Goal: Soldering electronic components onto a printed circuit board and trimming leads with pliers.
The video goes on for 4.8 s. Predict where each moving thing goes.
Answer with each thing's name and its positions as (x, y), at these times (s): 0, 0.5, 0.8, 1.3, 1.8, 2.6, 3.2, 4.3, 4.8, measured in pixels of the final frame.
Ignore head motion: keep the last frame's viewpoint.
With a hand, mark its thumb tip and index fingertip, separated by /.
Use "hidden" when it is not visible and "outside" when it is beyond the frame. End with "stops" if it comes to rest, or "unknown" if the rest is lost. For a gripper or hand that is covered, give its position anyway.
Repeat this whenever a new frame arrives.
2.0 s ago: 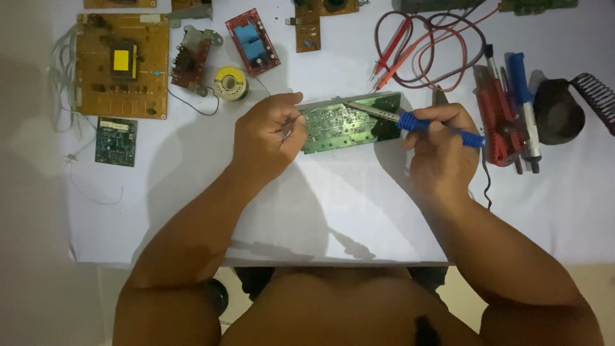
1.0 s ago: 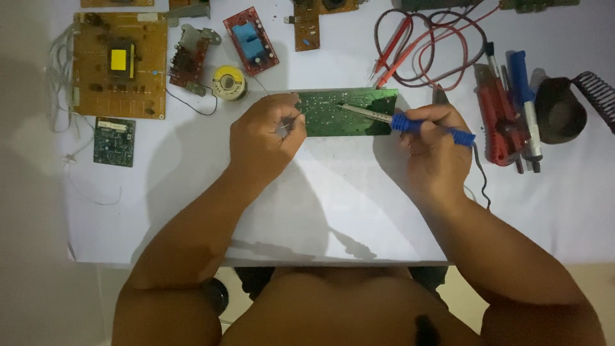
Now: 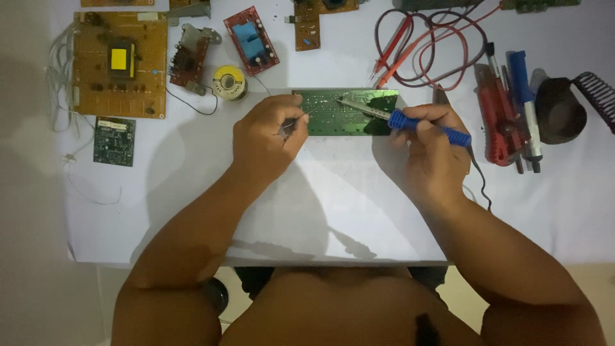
left hand: (305, 114)/(298, 116) (303, 118)/(297, 120) (302, 118)/(295, 123) (300, 120)/(295, 125) stops

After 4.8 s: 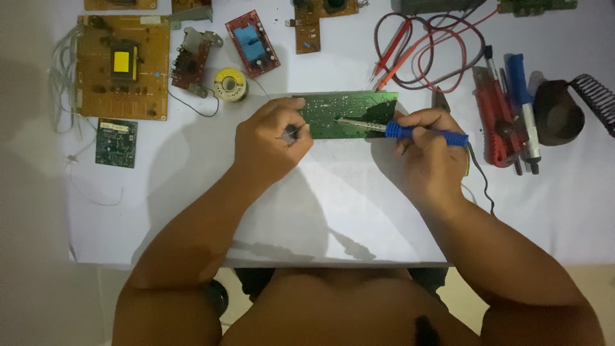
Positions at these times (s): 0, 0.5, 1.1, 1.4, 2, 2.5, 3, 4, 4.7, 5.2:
long green circuit board: (346, 115) (334, 111) stops
blue soldering iron: (401, 131) (404, 129) (405, 126) (399, 129) (398, 130) (396, 130) (398, 130) (398, 131) (390, 140) (389, 139)
piece of solder wire: (306, 127) (293, 100) (297, 113) (302, 122) (302, 123) (302, 122) (304, 124) (304, 123) (302, 131) (303, 130)
left hand: (306, 125)/(299, 130) (284, 104)/(283, 104) (294, 112)/(289, 114) (301, 122)/(296, 123) (298, 121)/(294, 126) (296, 120)/(293, 125) (298, 122)/(295, 127) (300, 120)/(296, 129) (292, 130)/(291, 138) (290, 131)/(290, 138)
right hand: (415, 132)/(404, 129) (415, 127)/(401, 125) (419, 127)/(403, 122) (414, 131)/(400, 125) (413, 132)/(397, 127) (410, 134)/(394, 128) (414, 134)/(400, 129) (414, 134)/(398, 128) (407, 143)/(391, 137) (402, 142)/(387, 136)

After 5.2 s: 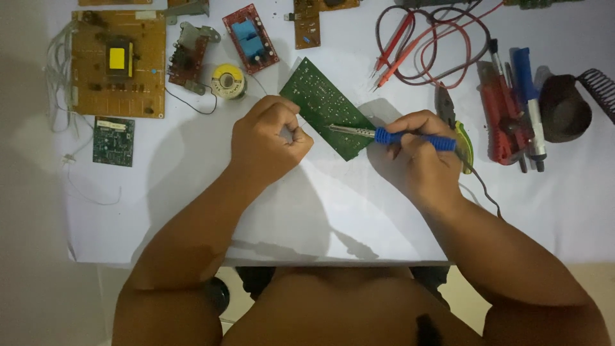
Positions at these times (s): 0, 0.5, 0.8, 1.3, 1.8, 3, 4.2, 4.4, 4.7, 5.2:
long green circuit board: (329, 109) (329, 109) (329, 109) (330, 110) (331, 109) (333, 110) (357, 112) (364, 112) (367, 112) (357, 113)
blue soldering iron: (390, 136) (394, 140) (392, 139) (415, 140) (415, 138) (412, 131) (418, 113) (420, 122) (416, 130) (413, 128)
piece of solder wire: (302, 128) (303, 132) (303, 132) (306, 132) (310, 130) (307, 134) (304, 115) (312, 117) (317, 117) (308, 113)
left hand: (289, 129)/(289, 137) (294, 131)/(292, 138) (295, 130)/(293, 137) (301, 129)/(297, 136) (312, 127)/(305, 130) (303, 129)/(297, 139) (303, 116)/(302, 114) (309, 121)/(306, 120) (314, 118)/(310, 117) (304, 118)/(302, 114)
right hand: (403, 139)/(388, 134) (408, 144)/(395, 138) (406, 143)/(392, 139) (427, 139)/(416, 138) (427, 134)/(416, 133) (424, 131)/(411, 129) (451, 127)/(423, 118) (455, 125)/(422, 124) (448, 126)/(421, 131) (440, 123)/(417, 131)

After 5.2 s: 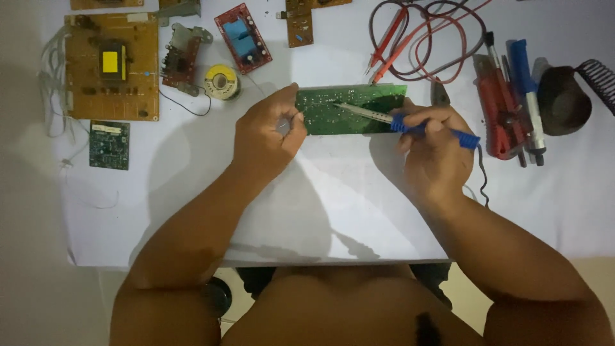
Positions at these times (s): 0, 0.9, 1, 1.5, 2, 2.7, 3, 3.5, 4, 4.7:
blue soldering iron: (407, 124) (395, 122) (395, 122) (399, 123) stops
right hand: (434, 118)/(411, 126) (416, 119)/(394, 123) (417, 118)/(394, 122) (418, 119)/(396, 122) (416, 121)/(395, 125) (422, 120)/(400, 123) stops

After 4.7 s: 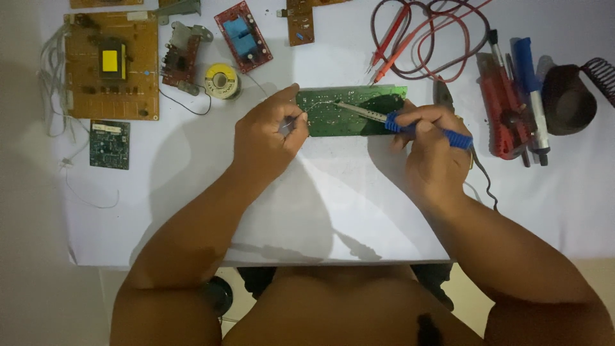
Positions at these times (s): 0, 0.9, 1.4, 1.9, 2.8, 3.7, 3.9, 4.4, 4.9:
blue soldering iron: (402, 123) (403, 122) (402, 123) (438, 108) (495, 94) outside outside outside outside
piece of solder wire: (306, 111) (305, 112) (304, 111) (286, 78) (289, 72) (291, 78) (294, 78) (286, 75) hidden
red utility knife: (500, 105) (500, 105) (500, 105) (500, 105) (500, 105) (500, 105) (500, 105) (500, 105) (495, 90)
left hand: (305, 115)/(298, 116) (304, 115)/(297, 118) (302, 113)/(297, 116) (271, 93)/(272, 91) (270, 92)/(272, 92) (279, 93)/(279, 93) (279, 95)/(277, 95) (272, 90)/(269, 92) (252, 87)/(254, 88)
right hand: (423, 119)/(402, 123) (421, 121)/(402, 123) (423, 119)/(404, 123) (472, 103)/(453, 110) (515, 107)/(521, 113) outside outside outside/(601, 159) (489, 90)/(519, 91)

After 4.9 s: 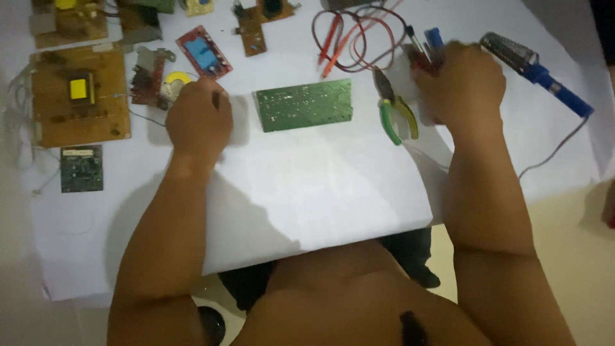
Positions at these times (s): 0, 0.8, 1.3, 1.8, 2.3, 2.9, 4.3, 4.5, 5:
long green circuit board: (305, 106) (300, 106) (299, 106) (300, 105) (300, 104) (300, 104) (304, 94) stops
red utility knife: (423, 72) (337, 59) (311, 103) (305, 113) (310, 100) (306, 106) (316, 107) (320, 101) (331, 92)
left hand: (219, 92)/(221, 95) (280, 138)/(256, 76) (274, 132)/(263, 86) (272, 131)/(262, 91) (271, 130)/(262, 91) stops
right hand: (417, 70)/(440, 69) (326, 59)/(321, 46) (309, 115)/(300, 76) (303, 119)/(297, 98) (307, 109)/(304, 90) (301, 111)/(298, 94) (308, 112)/(310, 97) (311, 107)/(311, 90) (326, 97)/(325, 78)

